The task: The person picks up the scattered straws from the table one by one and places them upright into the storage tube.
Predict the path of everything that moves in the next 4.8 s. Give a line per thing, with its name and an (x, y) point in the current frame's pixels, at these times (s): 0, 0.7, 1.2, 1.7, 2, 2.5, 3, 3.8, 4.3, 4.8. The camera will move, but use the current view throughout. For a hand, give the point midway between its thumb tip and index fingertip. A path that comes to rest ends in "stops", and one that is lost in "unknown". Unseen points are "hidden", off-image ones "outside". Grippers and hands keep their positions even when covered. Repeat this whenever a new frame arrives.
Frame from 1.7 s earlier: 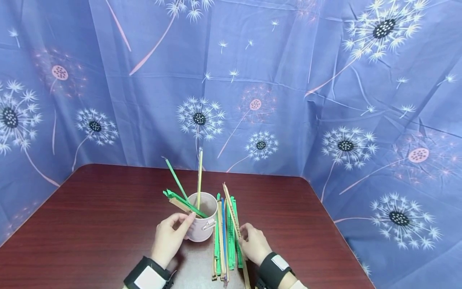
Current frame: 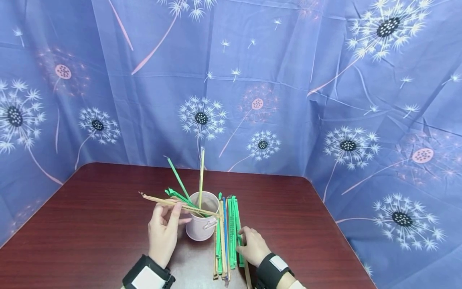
tan paper-wrapped straw: (247, 270) (247, 270) (247, 270) (247, 270) (242, 258) (240, 250) (238, 241) (209, 225) (202, 221) (178, 209)
left hand: (180, 203) (183, 206) (196, 212) (197, 218) (197, 219) (196, 218) (203, 219) (213, 221) (195, 211) (163, 203)
right hand: (239, 240) (244, 242) (245, 243) (244, 245) (242, 249) (241, 258) (240, 244) (222, 241) (236, 243) (236, 247)

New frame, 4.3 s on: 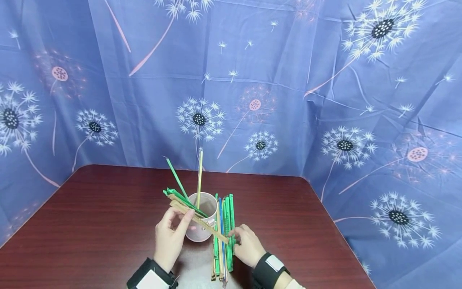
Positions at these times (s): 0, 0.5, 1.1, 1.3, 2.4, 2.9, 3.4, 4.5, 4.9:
tan paper-wrapped straw: (200, 222) (176, 210) (172, 207) (171, 210) (184, 210) (184, 210) (184, 210) hidden hidden
green paper-wrapped straw: (232, 222) (232, 222) (235, 226) (235, 226) (235, 230) (234, 222) (211, 219) (171, 211) (169, 211)
left hand: (193, 212) (161, 204) (159, 204) (161, 204) (188, 211) (189, 217) (204, 217) (172, 201) (173, 204)
right hand: (234, 243) (235, 248) (240, 241) (241, 239) (240, 256) (240, 248) (225, 249) (232, 251) (235, 246)

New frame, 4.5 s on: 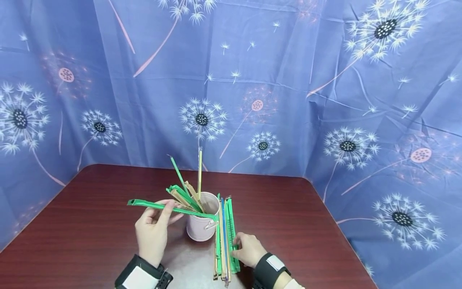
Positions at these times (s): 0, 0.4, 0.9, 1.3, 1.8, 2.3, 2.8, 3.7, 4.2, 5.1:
green paper-wrapped straw: (173, 210) (171, 210) (182, 213) (189, 212) (190, 214) (184, 210) hidden hidden hidden hidden
green paper-wrapped straw: (232, 231) (232, 231) (232, 231) (233, 232) (233, 233) (228, 212) (207, 216) (184, 211) (171, 206) (186, 210)
left hand: (174, 201) (175, 203) (192, 208) (200, 210) (200, 212) (188, 214) (202, 214) (190, 206) (175, 201) (199, 218)
right hand: (234, 250) (237, 246) (238, 246) (239, 249) (239, 251) (233, 237) (220, 240) (228, 247) (232, 248) (233, 250)

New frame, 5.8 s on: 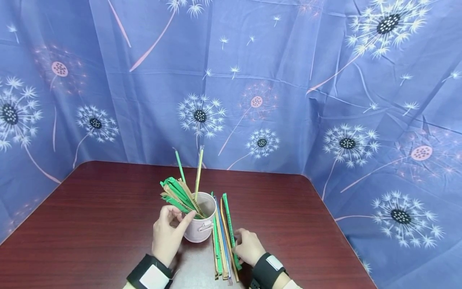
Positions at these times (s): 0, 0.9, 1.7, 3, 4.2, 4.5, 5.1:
green paper-wrapped straw: (231, 231) (210, 212) (191, 212) (182, 207) (183, 207) hidden hidden
pair of blue and yellow straws: (226, 238) (226, 238) (226, 238) (231, 237) (224, 219) (213, 215) (203, 219)
left hand: (189, 214) (204, 214) (192, 207) (187, 210) (202, 221) (206, 219) (204, 214)
right hand: (236, 241) (222, 237) (224, 243) (234, 245) (227, 233) (219, 234) (215, 239)

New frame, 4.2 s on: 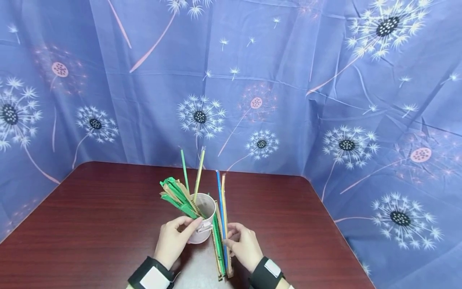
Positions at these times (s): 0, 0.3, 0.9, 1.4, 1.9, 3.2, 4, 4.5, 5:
pair of blue and yellow straws: (224, 220) (213, 216) (202, 220) (203, 221) (192, 213) (166, 201) (159, 199) (163, 200) (176, 203)
left hand: (201, 222) (206, 220) (203, 215) (203, 216) (192, 209) (163, 199) (158, 198) (162, 199) (180, 206)
right hand: (227, 235) (219, 235) (214, 240) (215, 242) (218, 241) (231, 248) stops

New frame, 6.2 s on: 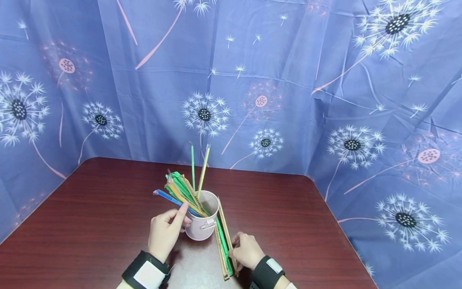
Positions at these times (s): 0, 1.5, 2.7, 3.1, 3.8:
pair of blue and yellow straws: (180, 203) (170, 197) stops
tan paper-wrapped straws: (227, 234) (198, 219) (169, 199) (173, 202) (183, 206)
left hand: (190, 212) (196, 207) (156, 189) (165, 193) (183, 199)
right hand: (234, 250) (215, 244) (226, 251) stops

